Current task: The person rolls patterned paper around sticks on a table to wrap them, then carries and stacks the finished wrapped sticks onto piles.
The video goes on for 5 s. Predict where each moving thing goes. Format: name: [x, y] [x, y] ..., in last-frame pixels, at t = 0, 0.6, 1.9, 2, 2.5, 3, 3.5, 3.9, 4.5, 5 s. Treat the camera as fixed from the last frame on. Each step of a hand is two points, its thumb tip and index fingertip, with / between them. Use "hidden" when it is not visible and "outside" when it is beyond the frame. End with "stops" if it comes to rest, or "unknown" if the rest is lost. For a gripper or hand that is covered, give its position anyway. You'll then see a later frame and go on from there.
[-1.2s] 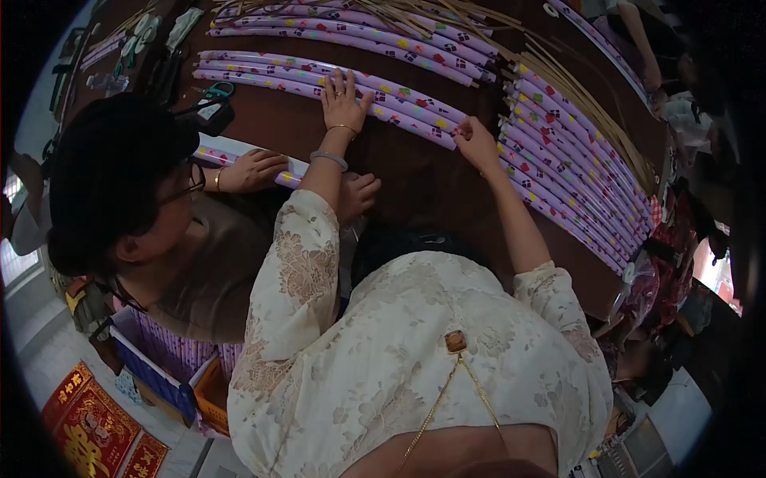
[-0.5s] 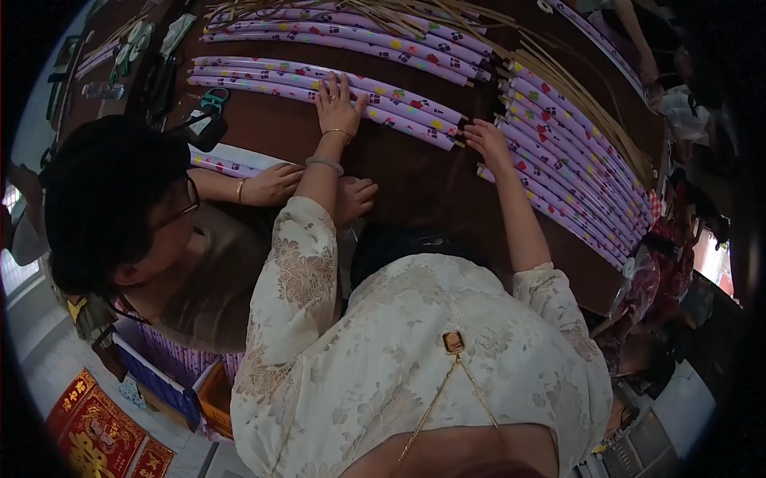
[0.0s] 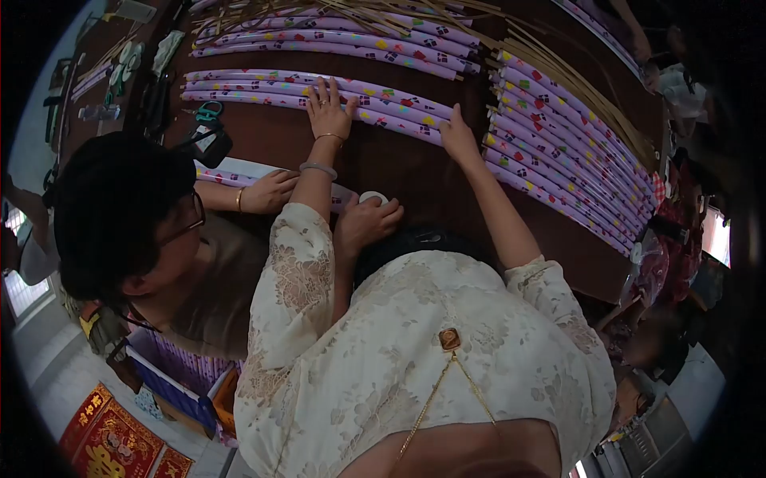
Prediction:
bundle of three purple wrapped sticks: [332, 97] [332, 97] [341, 108] [350, 109] [405, 122] [323, 303] [320, 422] [317, 454] [291, 436] [189, 341]
right hand: [441, 122]/[455, 109] [471, 119]/[462, 122] [517, 161]/[503, 157] [532, 183]/[520, 176] [561, 230]/[552, 227] [511, 220]/[501, 226] [372, 325]/[375, 329] [291, 379]/[299, 383] [238, 360]/[244, 364] [204, 269]/[205, 274]

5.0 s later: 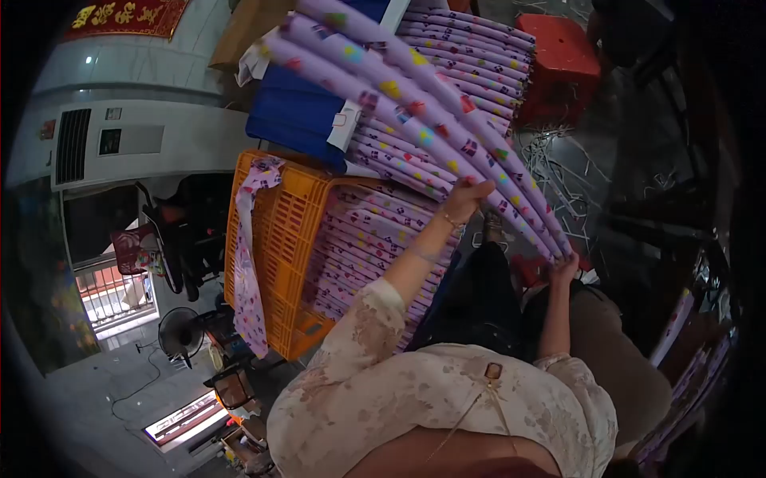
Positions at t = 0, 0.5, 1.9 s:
bundle of three purple wrapped sticks: [464, 153] [511, 130] hidden
left hand: [487, 185]/[489, 172] [500, 113]/[510, 114] [476, 201]/[476, 203]
right hand: [572, 252]/[564, 245] [632, 222]/[624, 219] [520, 100]/[506, 109]

